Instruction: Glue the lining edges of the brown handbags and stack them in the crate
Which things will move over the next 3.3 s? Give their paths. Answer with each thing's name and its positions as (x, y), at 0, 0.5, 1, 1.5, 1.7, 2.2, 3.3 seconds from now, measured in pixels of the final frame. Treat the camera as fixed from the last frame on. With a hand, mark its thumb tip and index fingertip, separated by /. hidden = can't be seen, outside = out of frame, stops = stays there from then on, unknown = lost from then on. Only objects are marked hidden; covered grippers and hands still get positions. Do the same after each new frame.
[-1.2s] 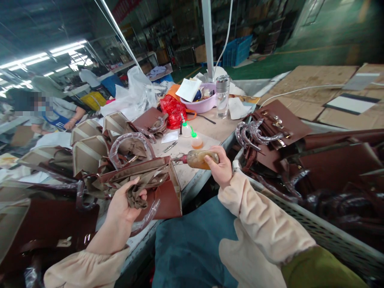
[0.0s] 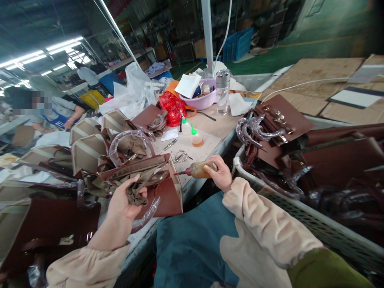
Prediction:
amber glue bottle with red nozzle: (200, 170) (200, 157) (201, 161) (202, 161) (206, 163) (205, 164) (235, 171)
brown handbag with olive lining: (147, 182) (147, 182) (146, 183) (146, 184) (146, 184) (146, 184) (143, 190)
right hand: (205, 166)/(207, 165) (206, 153)/(208, 152) (208, 156)/(210, 154) (210, 155)/(212, 154) (212, 157)/(215, 155) (212, 157)/(214, 157) (246, 164)/(241, 165)

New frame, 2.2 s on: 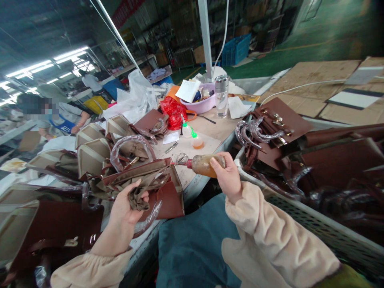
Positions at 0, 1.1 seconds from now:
amber glue bottle with red nozzle: (205, 166) (234, 173)
right hand: (212, 159)/(214, 159) (244, 166)/(240, 166)

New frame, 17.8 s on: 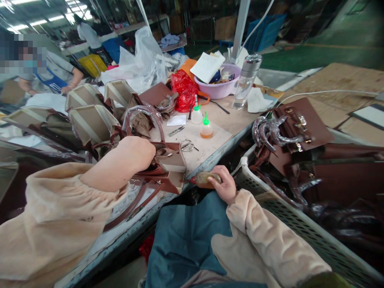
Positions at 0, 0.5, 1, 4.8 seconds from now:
amber glue bottle with red nozzle: (205, 180) (206, 173) (206, 170) (208, 162)
right hand: (210, 176)/(210, 174) (210, 171)/(211, 169) (211, 167)/(211, 166) (213, 162)/(214, 159)

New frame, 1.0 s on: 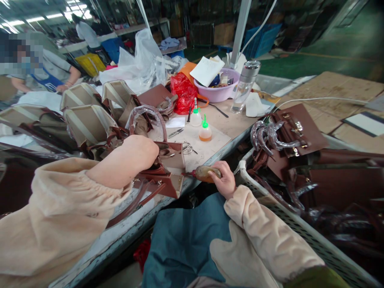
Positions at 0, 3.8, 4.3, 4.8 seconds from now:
amber glue bottle with red nozzle: (205, 174) (207, 166) (212, 154) (213, 155)
right hand: (210, 171)/(210, 170) (212, 166)/(213, 162) (219, 153)/(220, 150) (220, 153)/(221, 152)

